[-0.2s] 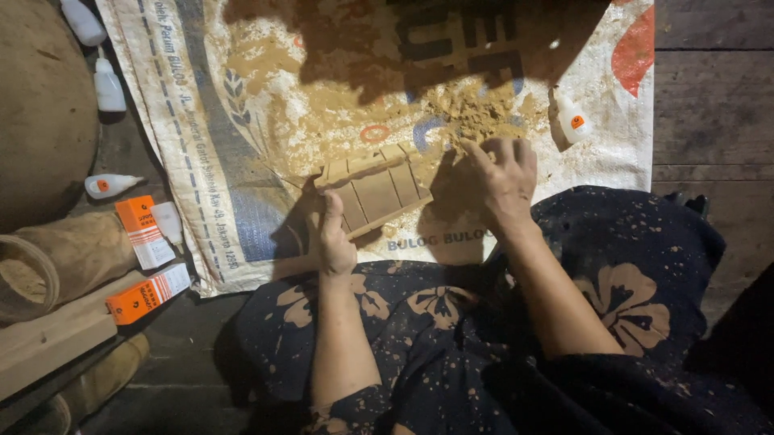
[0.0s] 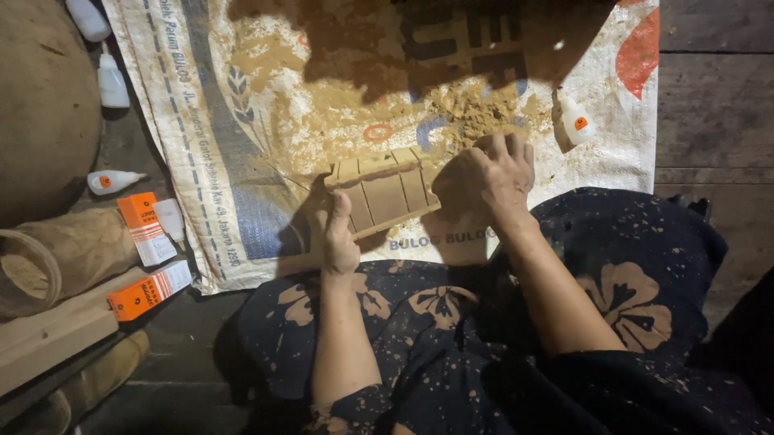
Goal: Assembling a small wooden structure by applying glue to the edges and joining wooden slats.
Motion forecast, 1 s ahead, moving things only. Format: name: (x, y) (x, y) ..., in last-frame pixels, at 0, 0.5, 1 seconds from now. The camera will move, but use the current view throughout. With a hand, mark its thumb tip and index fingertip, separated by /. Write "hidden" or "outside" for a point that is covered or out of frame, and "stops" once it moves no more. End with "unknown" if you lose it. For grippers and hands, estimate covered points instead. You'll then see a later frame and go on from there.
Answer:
left hand: (343, 190)/(343, 166) (347, 193)/(357, 169) (355, 203)/(368, 192)
right hand: (468, 160)/(471, 159) (444, 178)/(449, 172) (437, 178)/(446, 148)

